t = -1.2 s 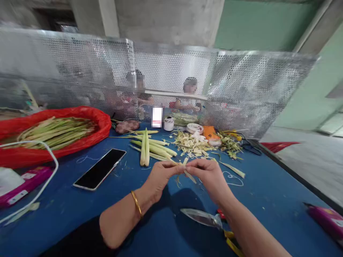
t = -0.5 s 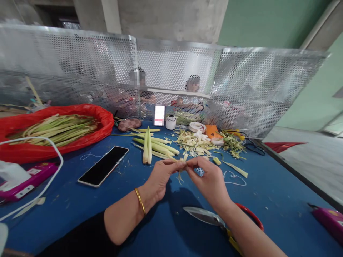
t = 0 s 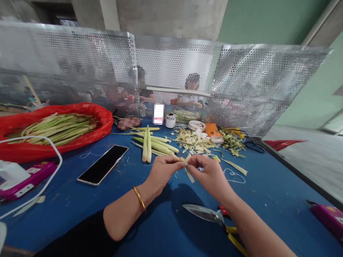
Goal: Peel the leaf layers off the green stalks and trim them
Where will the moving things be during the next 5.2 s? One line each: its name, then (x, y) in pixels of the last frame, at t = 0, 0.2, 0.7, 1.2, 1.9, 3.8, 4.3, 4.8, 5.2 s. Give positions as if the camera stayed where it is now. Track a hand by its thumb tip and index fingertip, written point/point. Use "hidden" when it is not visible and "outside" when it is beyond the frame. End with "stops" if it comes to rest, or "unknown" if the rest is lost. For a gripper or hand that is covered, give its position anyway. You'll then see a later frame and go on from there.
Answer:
folded pale green leaf strip: (186, 165) (185, 166) (185, 167) (185, 166) (185, 168) (129, 124) (120, 123) (148, 136) (178, 165)
short white string: (90, 154) (90, 154) (90, 154) (90, 154) (90, 154) (90, 154) (119, 156) (155, 158) (189, 160)
left hand: (190, 164)/(187, 164) (189, 165)/(187, 165) (191, 167)/(188, 169) (192, 164)/(187, 166) (191, 165)/(185, 163) (125, 119)/(128, 123) (117, 118)/(120, 121) (149, 131)/(152, 136) (183, 160)/(183, 163)

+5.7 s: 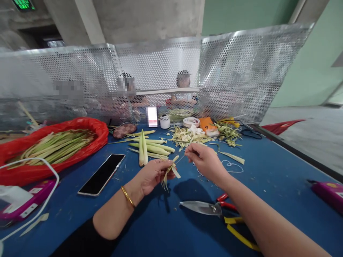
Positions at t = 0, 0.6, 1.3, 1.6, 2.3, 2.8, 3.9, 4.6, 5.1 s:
folded pale green leaf strip: (171, 168) (178, 177) (172, 162) (175, 168) (176, 170) (175, 163) (169, 164) (175, 167) (172, 162)
short white string: (181, 158) (180, 167) (173, 157) (174, 158) (176, 162) (177, 164) (171, 165) (178, 164) (176, 161)
left hand: (175, 162)/(174, 166) (184, 177)/(184, 180) (173, 159)/(174, 160) (179, 167)/(178, 167) (179, 172)/(180, 174) (175, 162)/(178, 162) (172, 163)/(173, 163) (180, 170)/(181, 168) (173, 160)/(174, 160)
right hand: (188, 153)/(188, 158) (183, 160)/(183, 164) (182, 162)/(179, 166) (181, 165)/(178, 169) (178, 164)/(180, 169) (176, 165)/(182, 171) (173, 165)/(176, 173) (180, 157)/(184, 161) (178, 157)/(182, 162)

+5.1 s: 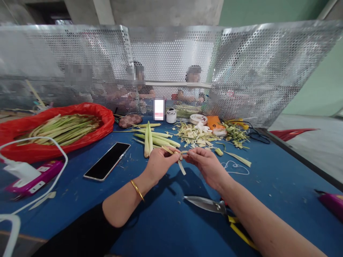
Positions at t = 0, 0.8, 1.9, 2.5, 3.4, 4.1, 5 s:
folded pale green leaf strip: (180, 156) (175, 157) (177, 156) (179, 160) (180, 174) (175, 181) (172, 179)
short white string: (185, 155) (182, 154) (183, 155) (181, 161) hidden (174, 178) (171, 175)
left hand: (180, 154)/(181, 155) (179, 153)/(179, 154) (180, 153)/(181, 153) (181, 158)/(182, 160) (172, 178)/(174, 179) (169, 187)/(166, 185) (167, 174)/(164, 177)
right hand: (187, 152)/(190, 157) (188, 153)/(189, 159) (190, 158)/(192, 165) (184, 158)/(186, 164) (179, 170)/(183, 175) (181, 171)/(182, 177) (182, 175)/(178, 181)

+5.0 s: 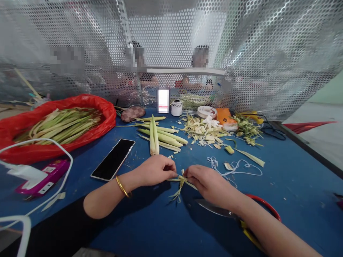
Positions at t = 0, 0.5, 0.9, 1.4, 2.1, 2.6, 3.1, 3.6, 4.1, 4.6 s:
short white string: (181, 176) (185, 174) (186, 174) (189, 171) (188, 175) (186, 172) (187, 172) (186, 172) (188, 172) (186, 170)
left hand: (176, 176)/(173, 179) (187, 168)/(184, 173) (186, 180)/(189, 178) (188, 176)/(187, 178) (190, 172)/(185, 172) (189, 175)/(185, 173) (184, 169)/(186, 171) (185, 169)/(184, 171) (187, 170)/(186, 172) (182, 167)/(181, 170)
right hand: (192, 177)/(188, 183) (190, 174)/(191, 182) (189, 172)/(191, 180) (193, 168)/(189, 168) (192, 176)/(192, 179) (193, 170)/(186, 166) (192, 171)/(186, 170) (193, 172)/(183, 169) (194, 170)/(190, 173) (204, 178)/(200, 183)

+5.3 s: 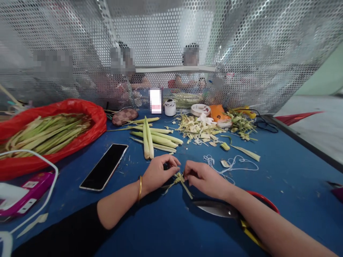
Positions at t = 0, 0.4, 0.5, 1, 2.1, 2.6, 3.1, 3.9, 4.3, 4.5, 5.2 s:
folded pale green leaf strip: (180, 177) (178, 181) (178, 181) (177, 181) (184, 187) (184, 184) (181, 184) (179, 180) (181, 181) (182, 179) (182, 178)
left hand: (178, 168)/(176, 171) (182, 169)/(179, 173) (181, 169)/(178, 173) (181, 169)/(177, 166) (187, 177)/(184, 179) (186, 173)/(182, 174) (182, 177)/(179, 174) (177, 172)/(177, 176) (179, 171)/(179, 175) (179, 172)/(179, 175) (177, 168)/(176, 171)
right hand: (191, 179)/(188, 180) (189, 174)/(187, 179) (189, 175)/(187, 180) (187, 172)/(188, 176) (187, 167)/(184, 167) (188, 172)/(189, 176) (187, 178)/(186, 180) (187, 173)/(177, 169) (187, 173)/(178, 174) (191, 172)/(184, 175) (189, 169)/(188, 175)

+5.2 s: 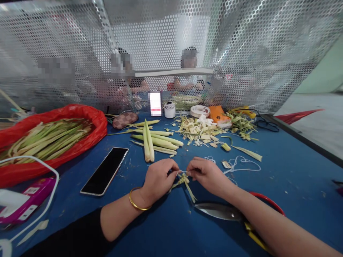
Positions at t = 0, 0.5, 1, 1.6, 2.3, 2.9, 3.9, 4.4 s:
folded pale green leaf strip: (184, 180) (178, 171) (176, 173) (182, 178) (182, 182) (191, 159) (174, 159) (170, 155)
short white string: (183, 172) (184, 171) (177, 168) (184, 173) (182, 174) (191, 155) (186, 157) (176, 162)
left hand: (179, 170)/(178, 174) (175, 163)/(172, 167) (176, 164)/(173, 167) (181, 171)/(177, 174) (182, 170)/(179, 173) (187, 155)/(181, 154) (177, 157)/(175, 164) (174, 154)/(171, 163)
right hand: (190, 171)/(190, 177) (197, 176)/(193, 182) (187, 173)/(191, 181) (185, 171)/(189, 178) (186, 175)/(185, 176) (195, 154)/(195, 160) (200, 150)/(201, 150) unknown

